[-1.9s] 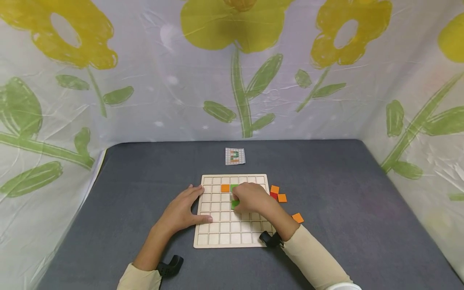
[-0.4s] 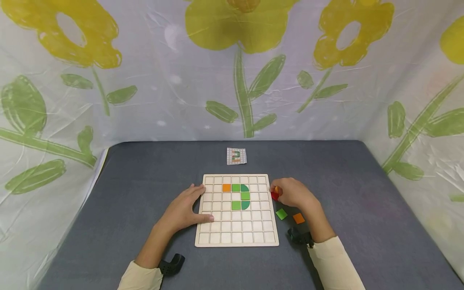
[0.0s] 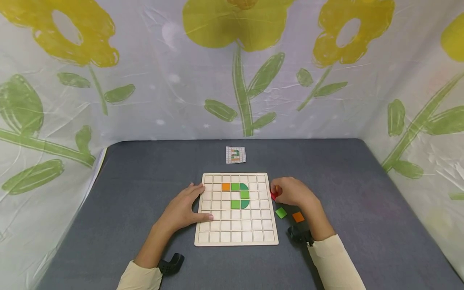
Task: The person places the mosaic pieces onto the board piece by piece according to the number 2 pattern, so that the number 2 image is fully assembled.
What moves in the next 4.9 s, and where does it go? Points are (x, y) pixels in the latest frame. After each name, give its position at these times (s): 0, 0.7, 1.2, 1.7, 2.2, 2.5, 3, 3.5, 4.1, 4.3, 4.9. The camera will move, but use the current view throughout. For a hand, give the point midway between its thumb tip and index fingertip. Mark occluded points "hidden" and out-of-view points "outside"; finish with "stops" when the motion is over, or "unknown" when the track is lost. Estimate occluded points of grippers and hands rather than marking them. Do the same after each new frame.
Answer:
red quarter-circle tile: (274, 195) (275, 194) (275, 194) (274, 194) (263, 197) (253, 198) (239, 202) (230, 203) (226, 205) stops
right hand: (271, 196) (270, 195) (275, 196) (273, 196) (262, 199) (253, 199) (238, 204) (229, 204) (227, 206) (226, 205) (229, 210)

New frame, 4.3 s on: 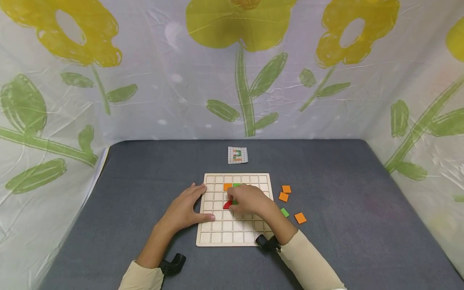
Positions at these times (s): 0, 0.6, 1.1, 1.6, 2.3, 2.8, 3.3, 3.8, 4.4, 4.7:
green square tile: (284, 213) (284, 213) (282, 212) (280, 212) (277, 201) (278, 199) (278, 198) (263, 204) (242, 211) (236, 212)
right hand: (227, 205) (231, 210) (254, 209) (281, 213) (278, 201) (273, 197) (274, 196) (260, 201) (241, 208) (235, 209)

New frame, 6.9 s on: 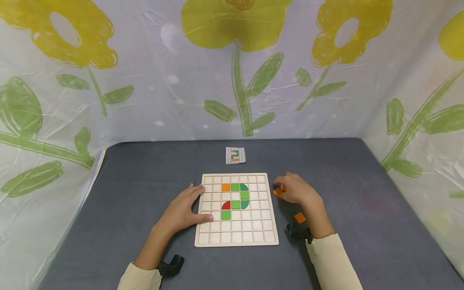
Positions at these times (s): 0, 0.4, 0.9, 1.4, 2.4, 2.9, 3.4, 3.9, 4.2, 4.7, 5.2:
orange square tile: (278, 192) (276, 192) (277, 197) (276, 198) (253, 212) (243, 219) (231, 219) (226, 219) (226, 226) stops
orange square tile: (283, 187) (283, 187) (283, 187) (283, 187) (283, 187) (283, 187) (283, 187) (283, 187) (283, 187) (283, 187) (283, 198)
right hand: (271, 190) (273, 192) (274, 198) (273, 198) (251, 209) (240, 215) (230, 216) (224, 216) (226, 222) (232, 227) (256, 214)

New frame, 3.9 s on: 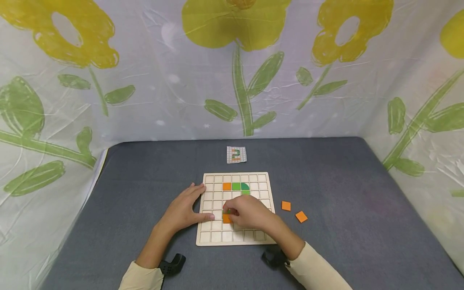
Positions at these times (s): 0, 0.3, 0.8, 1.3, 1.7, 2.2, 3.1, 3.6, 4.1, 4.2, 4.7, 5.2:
orange square tile: (286, 205) (286, 205) (286, 205) (286, 206) (285, 206) (280, 205) (267, 206) (253, 210) (244, 215) (243, 216) (239, 216) (237, 219)
right hand: (225, 215) (227, 221) (233, 226) (257, 214) (287, 206) (280, 205) (264, 203) (251, 208) (241, 213) (240, 214) (236, 214) (236, 217)

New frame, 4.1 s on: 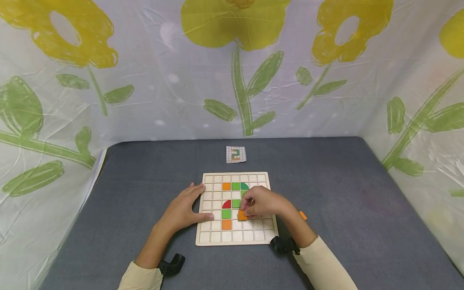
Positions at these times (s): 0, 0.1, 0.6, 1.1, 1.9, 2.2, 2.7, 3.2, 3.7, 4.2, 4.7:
orange square tile: (243, 215) (242, 216) (238, 216) (237, 219) (236, 225) stops
orange square tile: (302, 215) (302, 215) (302, 215) (302, 215) (302, 215) (302, 215) hidden hidden hidden (284, 213) (278, 203)
right hand: (240, 213) (240, 214) (235, 214) (236, 217) (238, 223) (245, 225) (294, 215) (289, 210) (284, 214) (277, 212) (274, 201)

